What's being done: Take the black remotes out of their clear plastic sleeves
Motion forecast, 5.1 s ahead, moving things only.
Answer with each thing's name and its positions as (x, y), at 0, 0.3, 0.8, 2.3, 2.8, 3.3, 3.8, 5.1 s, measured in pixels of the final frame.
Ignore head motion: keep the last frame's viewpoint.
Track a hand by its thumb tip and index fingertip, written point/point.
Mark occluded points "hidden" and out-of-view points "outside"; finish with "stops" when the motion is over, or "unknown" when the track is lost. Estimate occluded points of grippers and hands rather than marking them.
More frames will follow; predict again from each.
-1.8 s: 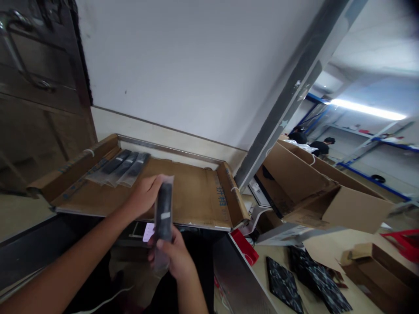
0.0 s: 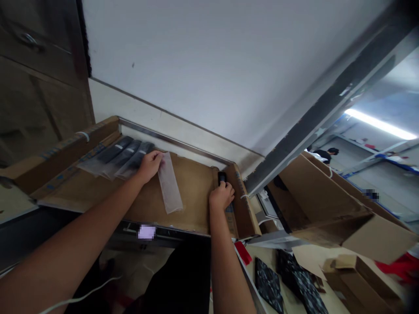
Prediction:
clear plastic sleeve: (170, 182) (170, 183) (169, 183) (174, 190) (176, 182) (169, 182) stops
black remote: (139, 157) (139, 157) (139, 157) (139, 157) (139, 157) (149, 154) (153, 162) (197, 177)
clear plastic sleeve: (134, 162) (134, 162) (134, 162) (134, 162) (134, 162) (147, 158) (149, 171) (199, 185)
left hand: (163, 155)/(165, 157) (163, 155)/(165, 157) (163, 155)/(165, 157) (177, 179)/(177, 166) (181, 184)/(181, 170) (151, 163)/(143, 155) (159, 169)/(149, 167) (188, 157)/(192, 163)
right hand: (222, 188)/(220, 183) (221, 189)/(218, 185) (210, 185)/(207, 181) (206, 185)/(204, 183) (207, 185)/(204, 184) (207, 185)/(204, 185) (207, 186)/(204, 186) (199, 188)/(201, 187)

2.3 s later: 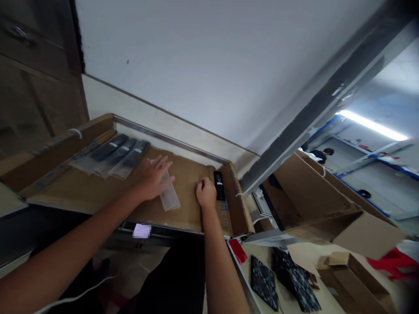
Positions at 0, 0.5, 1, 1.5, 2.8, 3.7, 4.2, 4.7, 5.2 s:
clear plastic sleeve: (167, 188) (170, 180) (162, 180) stops
black remote: (134, 156) (134, 156) (144, 152) (148, 160) (193, 176) (192, 173) (200, 178) (208, 178) (210, 179)
clear plastic sleeve: (129, 161) (129, 161) (142, 156) (145, 169) (194, 183) (193, 172) (185, 147) (169, 171) (169, 170)
left hand: (172, 177)/(172, 164) (177, 182)/(177, 168) (147, 161)/(139, 154) (155, 168)/(145, 166) (184, 155)/(188, 161) (191, 150)/(197, 152) (159, 115)/(171, 121) (151, 143)/(152, 153) (150, 144)/(153, 155)
right hand: (202, 183)/(200, 182) (203, 183)/(200, 183) (203, 184)/(200, 183) (203, 184)/(200, 184) (195, 186)/(196, 185) (189, 189)/(195, 183) (196, 184)/(200, 181) (207, 185)/(210, 179) (211, 187)/(209, 182)

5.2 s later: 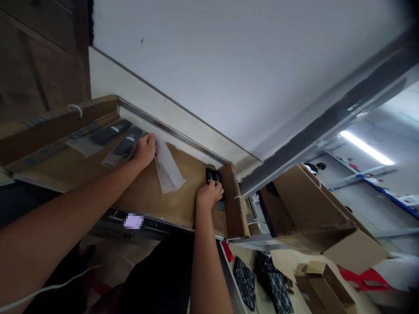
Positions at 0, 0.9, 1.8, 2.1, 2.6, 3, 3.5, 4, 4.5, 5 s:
clear plastic sleeve: (170, 163) (172, 166) (177, 165) (177, 166) (177, 166) (182, 165) (169, 167) stops
black remote: (128, 142) (128, 142) (128, 142) (128, 142) (128, 142) (128, 142) (128, 142) (128, 142) (128, 142) (136, 140)
clear plastic sleeve: (122, 149) (122, 149) (122, 149) (122, 149) (122, 149) (122, 149) (122, 149) (122, 149) (122, 149) (131, 145)
left hand: (154, 133)/(155, 145) (162, 142)/(163, 144) (163, 141)/(161, 145) (162, 141)/(160, 145) (160, 140)/(156, 144) (151, 132)/(150, 134) (153, 136)/(155, 139) (172, 169)/(171, 154) (166, 156)/(167, 146) (136, 155)/(127, 141)
right hand: (210, 186)/(208, 181) (187, 176)/(185, 178) (199, 176)/(201, 174) (201, 177)/(203, 174) (200, 178)/(200, 176) (199, 177)/(200, 178) (188, 178)/(186, 181) (185, 178)/(184, 176) (178, 181)/(174, 181) (194, 176)/(188, 181)

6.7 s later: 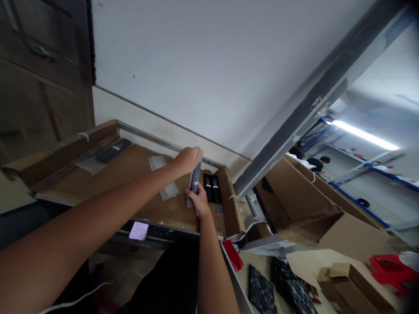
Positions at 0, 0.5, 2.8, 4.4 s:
black remote: (195, 175) (194, 178) (201, 186) (201, 186)
clear plastic sleeve: (194, 181) (196, 164) (155, 172) (162, 176)
left hand: (202, 150)/(200, 159) (201, 134)/(200, 146) (142, 148)/(146, 151) (163, 170)/(161, 159)
right hand: (187, 190)/(190, 187) (186, 191)/(189, 187) (172, 184)/(172, 186) (158, 195)/(165, 183)

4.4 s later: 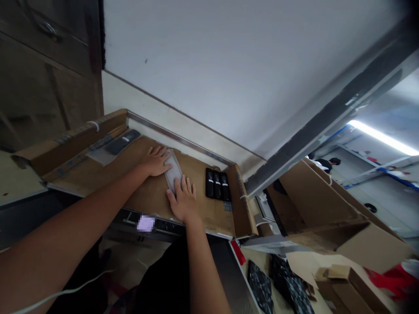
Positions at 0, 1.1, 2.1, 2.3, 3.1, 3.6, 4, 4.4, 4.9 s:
black remote: (122, 142) hidden (202, 177) (205, 181) (208, 182) (205, 186) (205, 180) (202, 172) (203, 176)
clear plastic sleeve: (115, 147) hidden (199, 184) (202, 187) (208, 184) (221, 180) (190, 133) (162, 171) (161, 173)
right hand: (168, 191)/(174, 179) (204, 185)/(198, 186) (188, 194)/(192, 190) (187, 194)/(192, 188) (189, 192)/(193, 187) (189, 192)/(195, 185) (195, 186)/(206, 179) (199, 180)/(202, 170) (201, 182)/(199, 177)

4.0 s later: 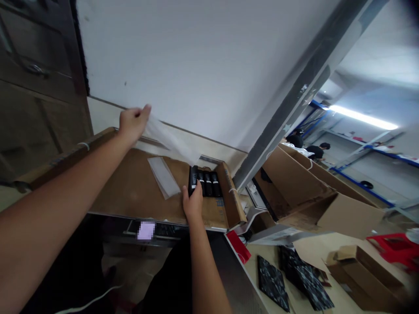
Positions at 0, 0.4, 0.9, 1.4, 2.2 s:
clear plastic sleeve: (170, 140) (153, 178) stops
left hand: (149, 107)/(145, 124) (137, 151)/(133, 162) stops
right hand: (185, 187)/(196, 180) (190, 181)/(192, 172) (192, 183)/(190, 178) (175, 183)/(171, 182) (172, 186)/(174, 192)

